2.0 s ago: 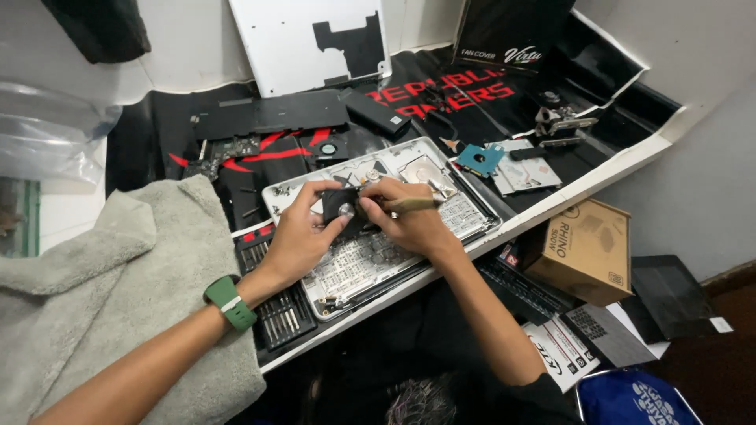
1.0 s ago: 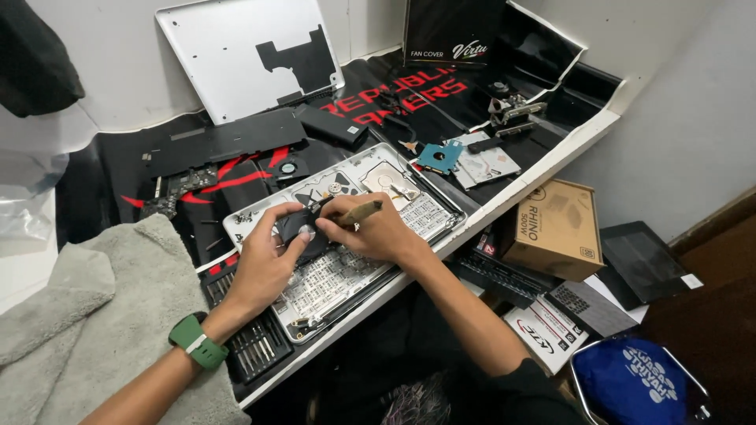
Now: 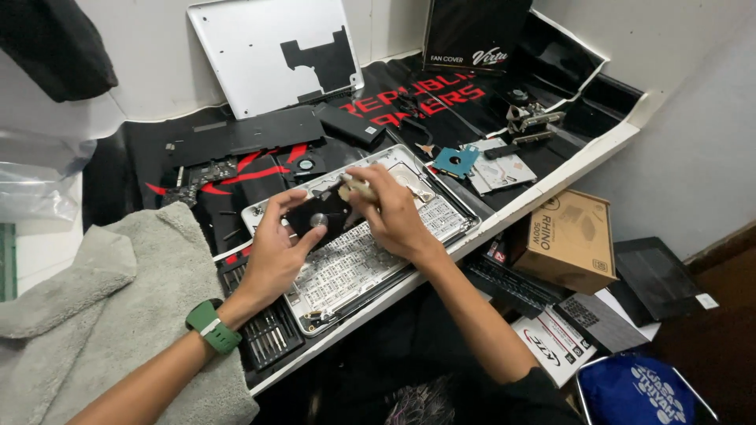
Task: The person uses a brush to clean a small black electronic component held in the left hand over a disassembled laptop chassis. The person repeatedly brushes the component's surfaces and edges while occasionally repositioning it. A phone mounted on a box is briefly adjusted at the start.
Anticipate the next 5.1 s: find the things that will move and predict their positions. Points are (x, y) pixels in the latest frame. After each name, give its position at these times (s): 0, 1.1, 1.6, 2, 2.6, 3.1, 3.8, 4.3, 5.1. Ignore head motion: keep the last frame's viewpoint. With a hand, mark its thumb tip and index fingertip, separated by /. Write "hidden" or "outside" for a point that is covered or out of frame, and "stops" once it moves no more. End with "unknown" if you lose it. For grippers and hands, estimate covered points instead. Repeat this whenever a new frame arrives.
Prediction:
small black hard drive: (320, 217) (325, 210) (330, 215) (333, 221) (331, 222) (329, 222) (334, 223) (331, 222) (338, 212)
wooden-handled brush: (359, 191) (407, 208) (389, 215) (482, 147) (380, 226) (386, 219) (459, 352) (387, 217) (381, 217)
left hand: (325, 228)/(306, 192) (311, 224)/(297, 186) (312, 225)/(305, 187) (319, 235)/(311, 194) (322, 235)/(317, 197) (320, 234)/(315, 195) (325, 231)/(320, 199) (315, 233)/(308, 196) (316, 228)/(319, 207)
right hand: (348, 193)/(345, 173) (380, 190)/(361, 176) (342, 210)/(341, 206) (466, 129)/(473, 66) (335, 223)/(339, 215) (342, 215)/(343, 210) (429, 376)/(460, 332) (339, 210)/(344, 208) (365, 210)/(363, 205)

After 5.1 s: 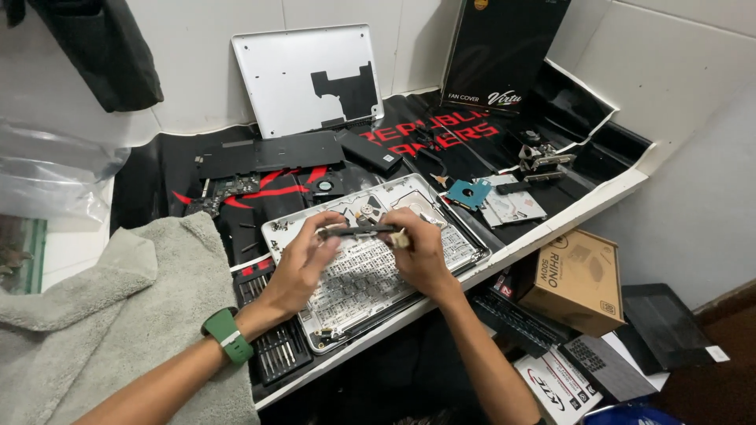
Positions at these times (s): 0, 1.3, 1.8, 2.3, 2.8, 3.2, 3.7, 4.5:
small black hard drive: (357, 230) (344, 243) stops
left hand: (336, 244)/(339, 224) (341, 249)/(338, 221) (345, 255)/(340, 222) (340, 248)/(342, 222) (339, 245)/(341, 218) (355, 271)/(343, 218) (353, 271)/(341, 217) (342, 254)/(343, 216)
right hand: (382, 231)/(381, 226) (363, 245)/(360, 241) (372, 230)/(368, 223) (371, 234)/(367, 244) (374, 228)/(368, 238) (369, 233)/(367, 236) (366, 242)/(371, 256) (368, 233)/(364, 233)

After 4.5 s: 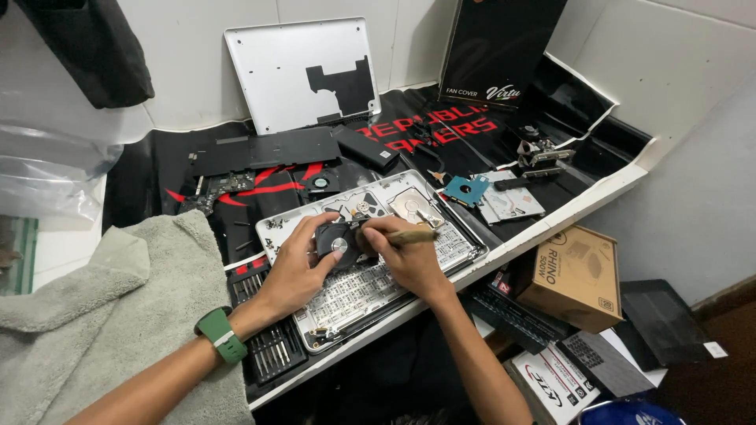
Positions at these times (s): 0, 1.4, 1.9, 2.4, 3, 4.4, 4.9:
wooden-handled brush: (400, 237) (383, 226) (382, 227) (377, 231) (453, 206) (402, 241) (413, 242)
left hand: (336, 252)/(337, 213) (330, 241)/(331, 229) (340, 251)/(330, 224) (335, 240)/(325, 224) (335, 249)/(323, 229) (340, 255)/(333, 230) (339, 256)/(336, 228)
right hand: (363, 231)/(359, 231) (366, 230)/(366, 217) (368, 229)/(368, 217) (363, 236)/(363, 221) (441, 193)/(406, 187) (361, 230)/(359, 232) (379, 227)/(368, 216)

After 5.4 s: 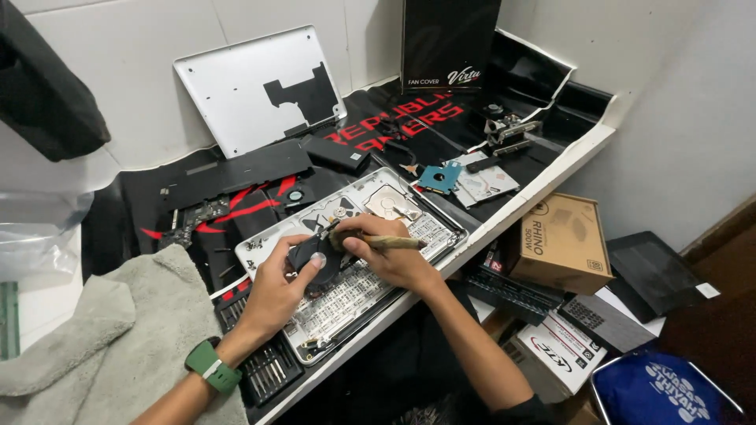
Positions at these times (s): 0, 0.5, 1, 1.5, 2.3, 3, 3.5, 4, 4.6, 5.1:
right hand: (343, 236)/(334, 226) (341, 237)/(335, 229) (335, 240)/(331, 225) (340, 243)/(336, 246) (340, 244)/(335, 249) (340, 237)/(334, 237) stops

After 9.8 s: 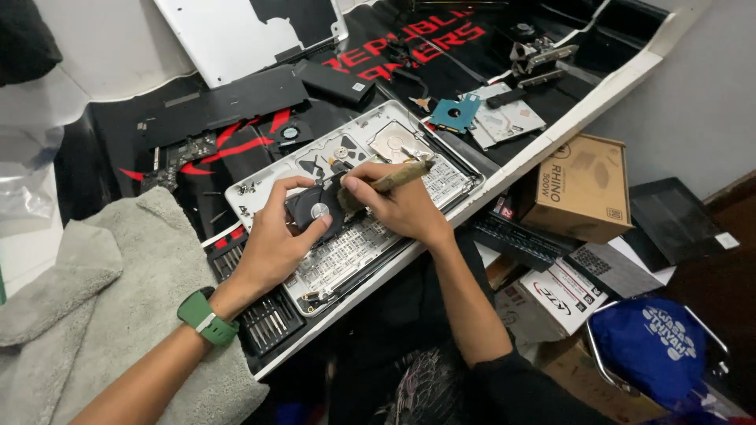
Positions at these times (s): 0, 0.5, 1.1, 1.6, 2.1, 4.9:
wooden-handled brush: (390, 181) (389, 185) (389, 184) (390, 185) (386, 183) (375, 172)

